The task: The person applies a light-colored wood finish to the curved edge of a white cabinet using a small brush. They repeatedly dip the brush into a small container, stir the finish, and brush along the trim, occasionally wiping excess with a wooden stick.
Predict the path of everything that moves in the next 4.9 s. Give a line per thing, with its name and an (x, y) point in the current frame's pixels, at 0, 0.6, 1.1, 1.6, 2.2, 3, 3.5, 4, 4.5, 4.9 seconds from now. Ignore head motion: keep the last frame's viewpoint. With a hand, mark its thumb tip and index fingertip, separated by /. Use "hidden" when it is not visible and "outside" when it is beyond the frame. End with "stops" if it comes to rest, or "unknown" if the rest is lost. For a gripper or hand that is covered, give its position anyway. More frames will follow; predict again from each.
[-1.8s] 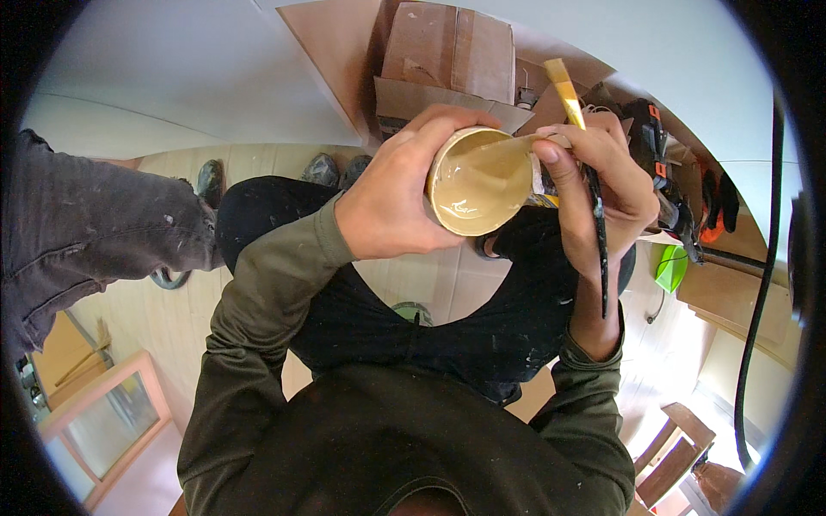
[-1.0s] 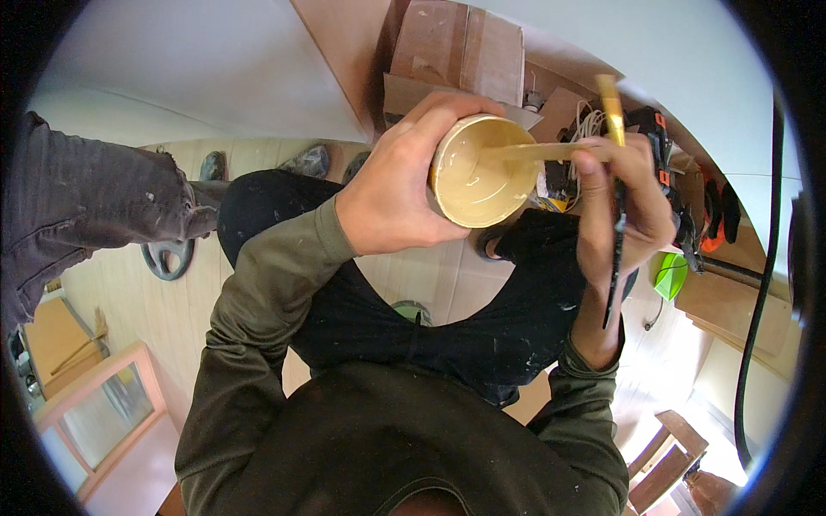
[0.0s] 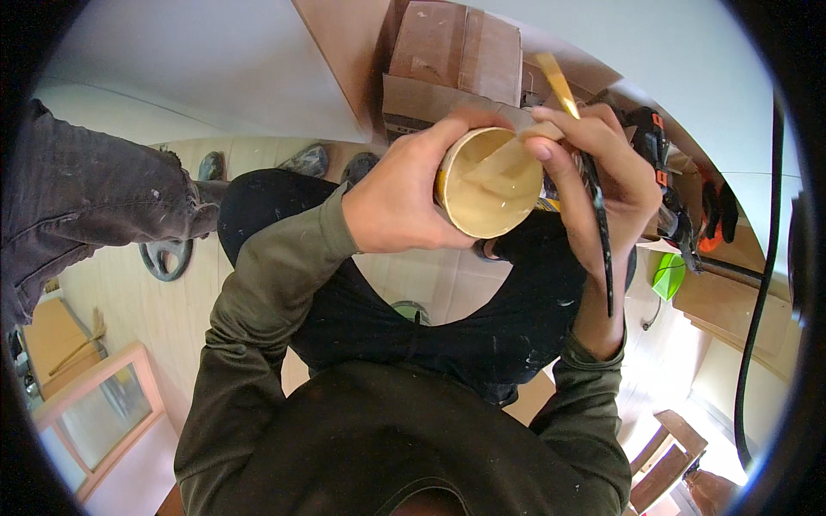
paper cup of beige finish: (489, 182) (494, 169) (472, 133) (474, 126) (474, 125) (477, 125) (484, 122) stops
wooden stir stick: (512, 151) (463, 132) (439, 104) (442, 98) (441, 95) (447, 96) (452, 100) (456, 110) stops
small black-handled paintbrush: (591, 174) (644, 174) (588, 210) (581, 207) (569, 205) (570, 206) (578, 203) (582, 204) stops
left hand: (491, 239)/(506, 127) (470, 125)/(499, 109) (439, 90)/(471, 71) (445, 91)/(471, 67) (442, 89)/(469, 65) (445, 99)/(467, 65) (457, 106)/(477, 68) (457, 116)/(476, 79) stops
right hand: (531, 148)/(538, 114) (632, 150)/(628, 92) (549, 192)/(553, 176) (534, 179)/(537, 166) (522, 173)/(527, 162) (519, 172)/(524, 161) (519, 171)/(524, 156) (516, 173)/(522, 161) (511, 168)/(517, 159) (511, 168)/(518, 156)

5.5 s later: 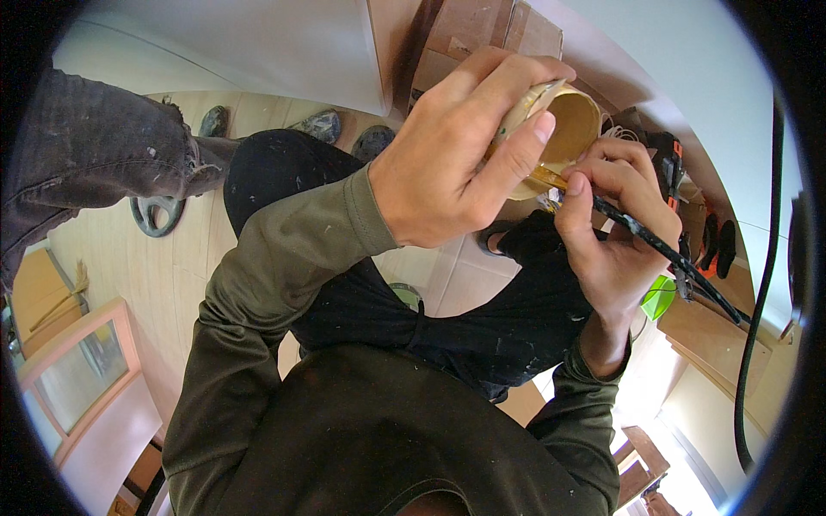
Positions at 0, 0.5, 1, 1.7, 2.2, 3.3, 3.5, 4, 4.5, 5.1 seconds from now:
paper cup of beige finish: (564, 128) (544, 139) (540, 141) (546, 140) (539, 137) (356, 49) (327, 49) (313, 75) (318, 73) (320, 73)
wooden stir stick: (534, 108) (519, 98) (508, 100) (515, 97) (509, 91) (314, 35) (286, 41) (262, 63) (269, 62) (273, 60)
small black-handled paintbrush: (632, 226) (660, 186) (670, 199) (649, 201) (650, 195) hidden hidden hidden hidden hidden
left hand: (541, 114)/(558, 76) (524, 91)/(544, 76) (515, 76)/(544, 79) (513, 73)/(542, 80) (509, 69)/(537, 77) (278, 10)/outside (251, 20)/outside (233, 46)/(302, 22) (240, 42)/(312, 23) (240, 38)/(314, 19)
right hand: (567, 181)/(578, 172) (663, 153)/(624, 159) (645, 163)/(624, 167) (604, 163)/(602, 160) (612, 154)/(605, 149) unknown

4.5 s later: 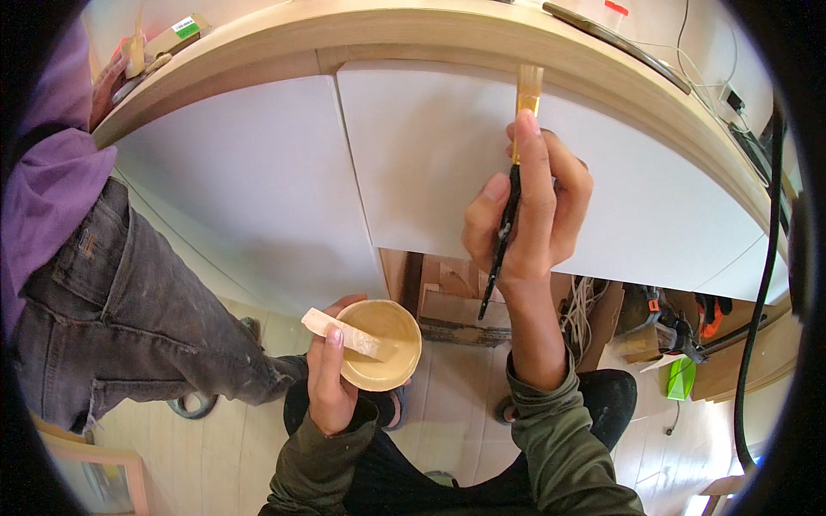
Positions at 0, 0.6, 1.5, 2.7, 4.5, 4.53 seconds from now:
small black-handled paintbrush: (515, 190) (511, 189) (526, 194) (547, 195) (459, 190) (461, 187)
right hand: (500, 173)/(520, 111) (508, 163)/(524, 107) (511, 167)/(539, 114) (531, 170)/(570, 119) (449, 167)/(473, 110) (451, 165)/(475, 107)

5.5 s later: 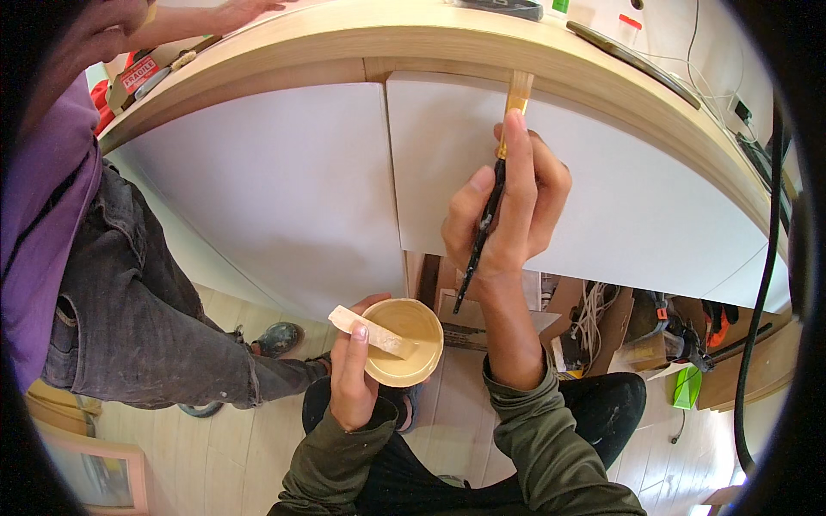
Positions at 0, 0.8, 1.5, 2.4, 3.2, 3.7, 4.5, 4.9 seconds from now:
small black-handled paintbrush: (497, 190) (523, 205) (513, 196) (530, 197) (531, 198) (490, 206) (462, 186) (473, 188)
right hand: (494, 170)/(517, 113) (511, 180)/(542, 127) (513, 170)/(526, 118) (515, 171)/(546, 121) (517, 174)/(550, 124) (490, 180)/(505, 123) (461, 157)/(473, 107) (466, 160)/(482, 110)

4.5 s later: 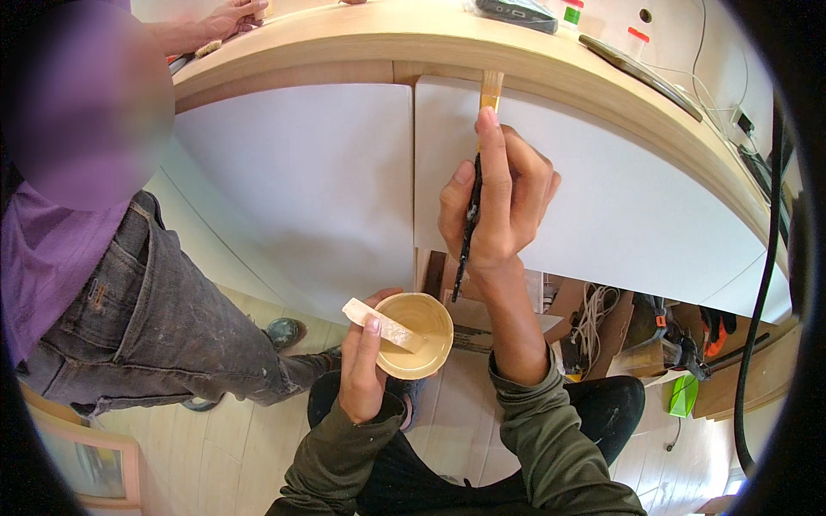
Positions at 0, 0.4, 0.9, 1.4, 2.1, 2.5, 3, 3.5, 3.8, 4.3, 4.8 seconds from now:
paper cup of beige finish: (412, 335) (417, 333) (415, 335) (413, 337) (414, 335) (414, 334) (412, 331) (414, 331) (419, 331) (417, 333) (391, 326)
wooden stir stick: (381, 325) (389, 323) (386, 325) (384, 327) (386, 325) (387, 324) (385, 321) (388, 322) (390, 321) (389, 322) (362, 319)
small black-handled paintbrush: (476, 186) (486, 188) (491, 190) (504, 191) (518, 197) (508, 204) (539, 217) (540, 209) (534, 205) (535, 204) (444, 192)
right hand: (475, 158)/(490, 112) (480, 161)/(498, 115) (492, 163)/(509, 115) (502, 168)/(523, 117) (519, 170)/(545, 124) (507, 179)/(525, 132) (529, 193)/(555, 149) (539, 184)/(559, 140) (529, 180)/(549, 137) (532, 178)/(551, 135) (435, 164)/(450, 114)

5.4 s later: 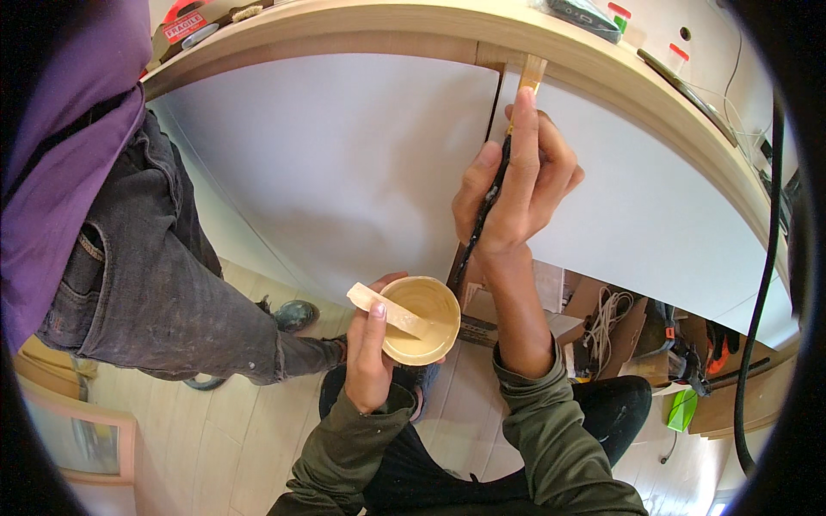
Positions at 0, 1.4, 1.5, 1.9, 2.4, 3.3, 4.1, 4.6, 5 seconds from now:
paper cup of beige finish: (418, 320) (430, 319) (432, 319) (429, 320) (432, 320) (435, 319) (434, 320) (440, 321) (441, 321)
wooden stir stick: (388, 311) (400, 309) (402, 310) (401, 310) (403, 310) (407, 310) (405, 311) (411, 311) (413, 311)
small black-handled paintbrush: (501, 174) (526, 178) (528, 179) (530, 180) (537, 184) (527, 179) (503, 172) (485, 172) (487, 175)
left hand: (375, 300)/(403, 277) (387, 296)/(413, 276) (388, 296)/(414, 276) (388, 297)/(414, 277) (391, 300)/(414, 279) (396, 299)/(420, 277) (393, 301)/(418, 278) (401, 301)/(424, 278) (401, 300)/(427, 279)
right hand: (498, 140)/(527, 93) (526, 142)/(557, 97) (519, 140)/(558, 98) (534, 144)/(566, 101) (527, 145)/(569, 107) (512, 144)/(551, 105) (498, 134)/(525, 90) (480, 136)/(499, 87) (481, 137)/(501, 89)

